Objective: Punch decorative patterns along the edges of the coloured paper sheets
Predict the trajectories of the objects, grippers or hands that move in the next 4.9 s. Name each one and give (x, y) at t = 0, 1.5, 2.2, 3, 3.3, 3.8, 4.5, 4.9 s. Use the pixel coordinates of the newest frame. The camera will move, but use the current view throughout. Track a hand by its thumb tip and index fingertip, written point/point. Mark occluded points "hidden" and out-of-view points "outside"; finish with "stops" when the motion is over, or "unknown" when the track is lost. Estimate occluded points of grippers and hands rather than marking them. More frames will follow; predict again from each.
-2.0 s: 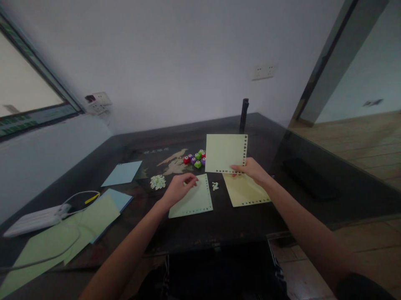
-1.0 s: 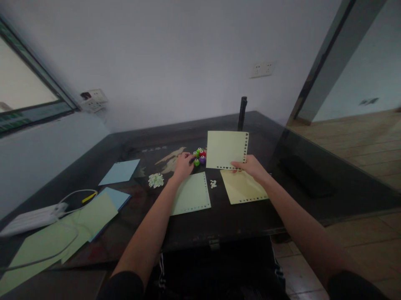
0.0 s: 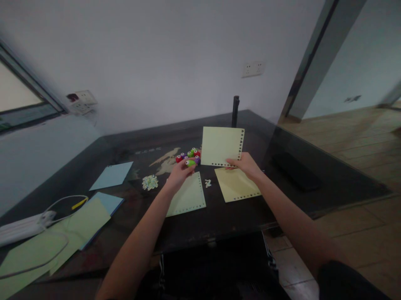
green craft punch: (191, 164) (200, 168) stops
left hand: (196, 165)/(195, 158) (203, 171)/(200, 168) stops
right hand: (225, 161)/(225, 159) (219, 163)/(219, 159) (219, 164)/(218, 161) (218, 167)/(217, 163) stops

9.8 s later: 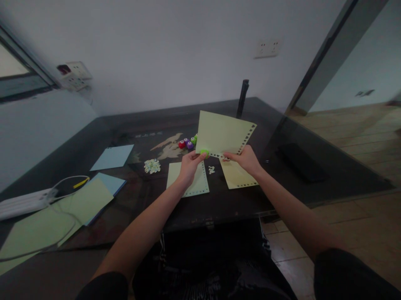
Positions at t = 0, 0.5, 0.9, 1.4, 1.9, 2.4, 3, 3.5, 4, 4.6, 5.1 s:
pale green paper sheet: (224, 134) (228, 138) (229, 139) (234, 135) (237, 132) (238, 133) (244, 129) (260, 124) (261, 124) (267, 121) (231, 143)
green craft punch: (204, 152) (207, 155) (213, 157) (213, 160) (206, 161) (219, 165) (210, 154) (220, 154) (220, 145) (222, 141) hidden
left hand: (207, 154)/(208, 153) (211, 156)/(212, 155) (214, 160)/(214, 159) (214, 163)/(216, 157) (207, 157)/(213, 157) (223, 167)/(227, 165) (215, 156)/(213, 154) (221, 159)/(220, 152) (222, 149)/(221, 148) (220, 146)/(221, 139) (209, 145)/(212, 148)
right hand: (224, 155)/(223, 151) (226, 159)/(226, 157) (227, 158)/(227, 153) (230, 156)/(231, 150) (233, 154)/(233, 148) (235, 153)/(234, 150) (238, 150)/(238, 148) (251, 142)/(251, 140) (253, 141)/(252, 141) (257, 139)/(257, 138) (238, 156)/(237, 153)

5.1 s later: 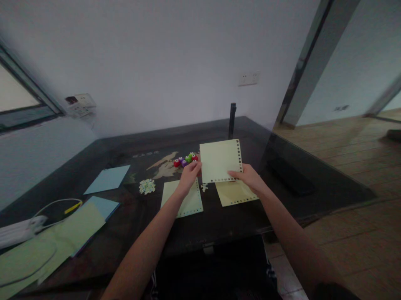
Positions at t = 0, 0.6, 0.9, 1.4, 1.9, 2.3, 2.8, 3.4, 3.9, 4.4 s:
pale green paper sheet: (221, 161) (220, 165) (227, 172) (236, 185) (235, 186) (235, 186) (235, 186) (236, 187) (232, 187) (232, 187)
left hand: (201, 163)/(204, 166) (204, 169)/(203, 168) (210, 177)/(207, 173) (217, 188)/(219, 184) (217, 189)/(219, 185) (218, 189)/(220, 186) (218, 189)/(220, 187) (218, 190)/(220, 187) (185, 177)/(187, 177) (174, 189)/(174, 178)
right hand: (228, 173)/(227, 170) (236, 164)/(236, 161) (241, 167)/(241, 158) (248, 179)/(246, 171) (248, 181)/(246, 172) (248, 182)/(245, 176) (248, 183)/(245, 180) (248, 183)/(245, 179) (233, 177)/(229, 176) (194, 178)/(192, 172)

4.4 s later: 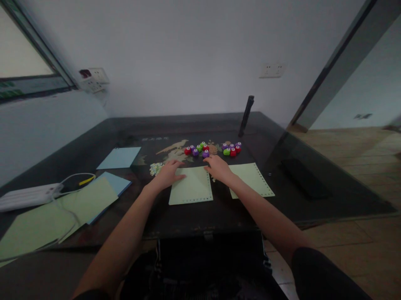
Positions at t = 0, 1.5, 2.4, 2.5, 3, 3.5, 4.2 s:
pale green paper sheet: (191, 185) (191, 185) (200, 172) (201, 171) (201, 168) (192, 153) (172, 140)
left hand: (184, 175)/(185, 166) (183, 177)/(183, 168) (185, 164)/(186, 158) (186, 166)/(188, 165) (192, 175)/(186, 183) (186, 165)/(182, 173) (180, 158)/(180, 159)
right hand: (205, 167)/(203, 162) (205, 168)/(205, 167) (211, 155)/(214, 155) (212, 154)/(215, 154) (214, 151)/(216, 153) (213, 153)/(213, 157) (201, 156)/(206, 148)

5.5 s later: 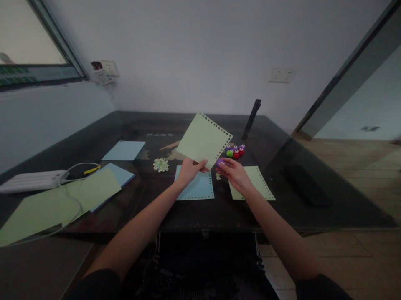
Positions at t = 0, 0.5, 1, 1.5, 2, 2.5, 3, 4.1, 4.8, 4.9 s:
pale green paper sheet: (204, 142) (203, 141) (206, 142) (211, 146) stops

